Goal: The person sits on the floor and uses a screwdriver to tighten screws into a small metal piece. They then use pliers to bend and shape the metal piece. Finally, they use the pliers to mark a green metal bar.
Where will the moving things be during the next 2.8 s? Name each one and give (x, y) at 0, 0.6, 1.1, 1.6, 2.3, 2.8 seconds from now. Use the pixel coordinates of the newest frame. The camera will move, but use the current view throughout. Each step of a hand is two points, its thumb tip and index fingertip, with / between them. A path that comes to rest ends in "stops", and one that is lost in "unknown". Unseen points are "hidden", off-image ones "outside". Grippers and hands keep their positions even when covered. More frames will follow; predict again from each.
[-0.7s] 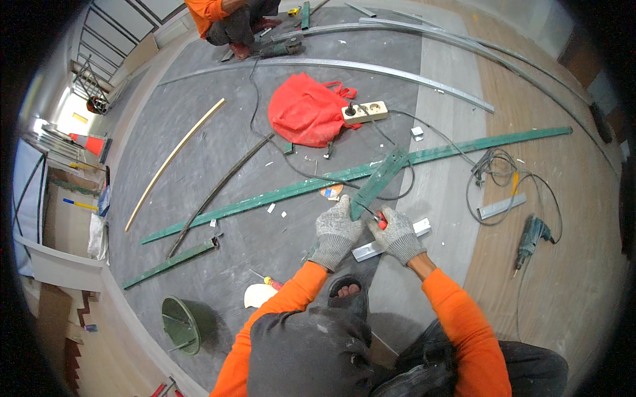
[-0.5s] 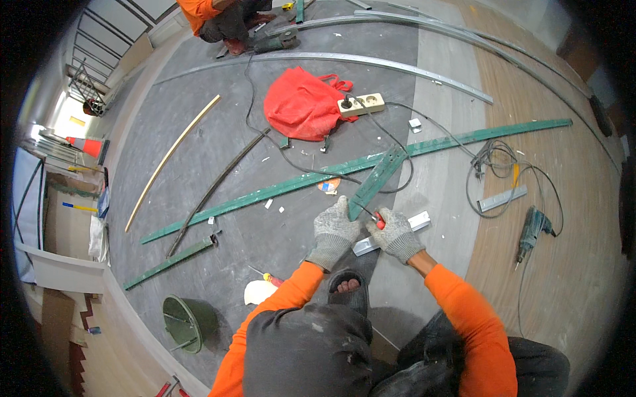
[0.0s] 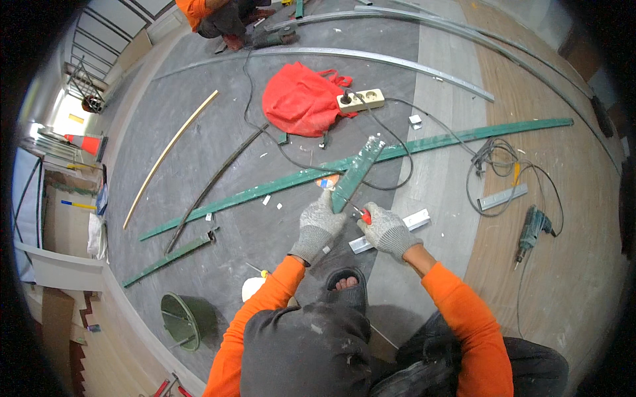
short green metal channel piece: (351, 182) (293, 165) (302, 162) (317, 158) (327, 162) (320, 154)
left hand: (340, 213)/(329, 197) (310, 193)/(304, 176) (322, 188)/(303, 176) (320, 193)/(305, 171) (332, 196)/(305, 180) (317, 189)/(303, 165)
right hand: (360, 222)/(369, 215) (342, 224)/(338, 219) (350, 221)/(354, 203) (354, 218)/(357, 199) (357, 220)/(365, 203) (353, 216)/(362, 202)

